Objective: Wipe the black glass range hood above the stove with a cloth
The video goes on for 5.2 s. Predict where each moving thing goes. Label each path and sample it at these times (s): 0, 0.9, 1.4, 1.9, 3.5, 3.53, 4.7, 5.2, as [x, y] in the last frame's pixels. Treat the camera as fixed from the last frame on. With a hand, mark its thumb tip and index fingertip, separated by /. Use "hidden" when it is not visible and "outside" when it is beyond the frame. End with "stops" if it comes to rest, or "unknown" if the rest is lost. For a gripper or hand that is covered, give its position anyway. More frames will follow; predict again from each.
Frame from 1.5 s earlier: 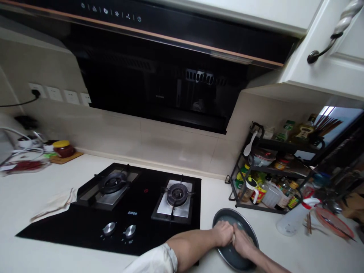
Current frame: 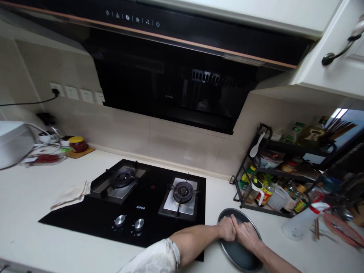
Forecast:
beige cleaning cloth: hidden hidden [217, 215] [196, 212] [158, 205] [157, 206] [196, 161] [208, 123]
left hand: [230, 239]/[233, 233] [229, 239]/[232, 235] [212, 219]/[212, 210] [189, 216]/[190, 210] [150, 208]/[155, 202] [149, 212]/[153, 204] [150, 182]/[155, 181] [142, 186]/[145, 189]
right hand: [241, 230]/[233, 220] [239, 229]/[230, 219] [221, 221]/[217, 202] [223, 226]/[220, 220] [164, 197]/[170, 199] [164, 195]/[170, 198] [198, 155]/[202, 158] [194, 126]/[199, 123]

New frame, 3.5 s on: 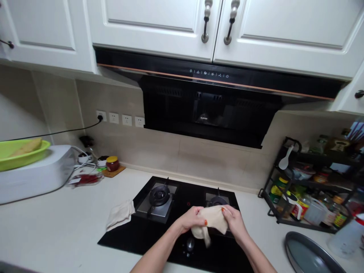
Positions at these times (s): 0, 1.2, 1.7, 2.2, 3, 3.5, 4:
beige cleaning cloth: [212, 220] [235, 174] [235, 137] [235, 142] [185, 129] [213, 133] [245, 138]
left hand: [209, 225]/[205, 219] [201, 196]/[203, 196] [189, 201]/[192, 204] [178, 206]/[180, 207] [157, 217]/[161, 217] [163, 207]/[167, 208] [164, 205]/[167, 206]
right hand: [220, 208]/[219, 212] [239, 168]/[237, 171] [223, 141]/[225, 138] [230, 150]/[226, 145] [180, 136]/[180, 129] unknown

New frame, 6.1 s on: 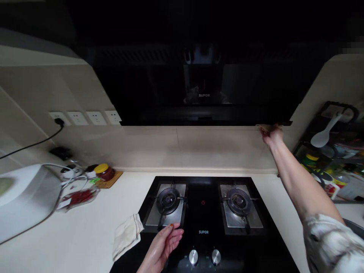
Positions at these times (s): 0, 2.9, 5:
beige cleaning cloth: [265, 127] [172, 153] [137, 134]
left hand: [175, 225]/[179, 224] [168, 143]/[170, 144] [142, 125]/[139, 124]
right hand: [274, 117]/[262, 121] [231, 129]/[233, 115] [241, 138]/[248, 118]

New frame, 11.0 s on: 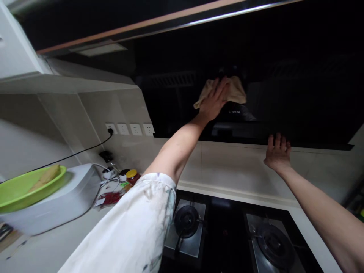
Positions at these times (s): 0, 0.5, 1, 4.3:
beige cleaning cloth: [225, 90] [221, 76] [218, 81] [199, 86]
left hand: [225, 102]/[230, 86] [210, 78]/[211, 77] [210, 74]/[212, 81] [188, 81]/[195, 83]

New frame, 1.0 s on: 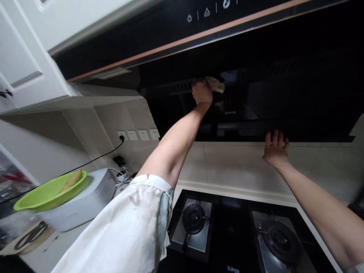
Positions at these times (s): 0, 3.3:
beige cleaning cloth: [213, 84] [196, 91]
left hand: [205, 79]/[207, 85] [186, 88]/[192, 88]

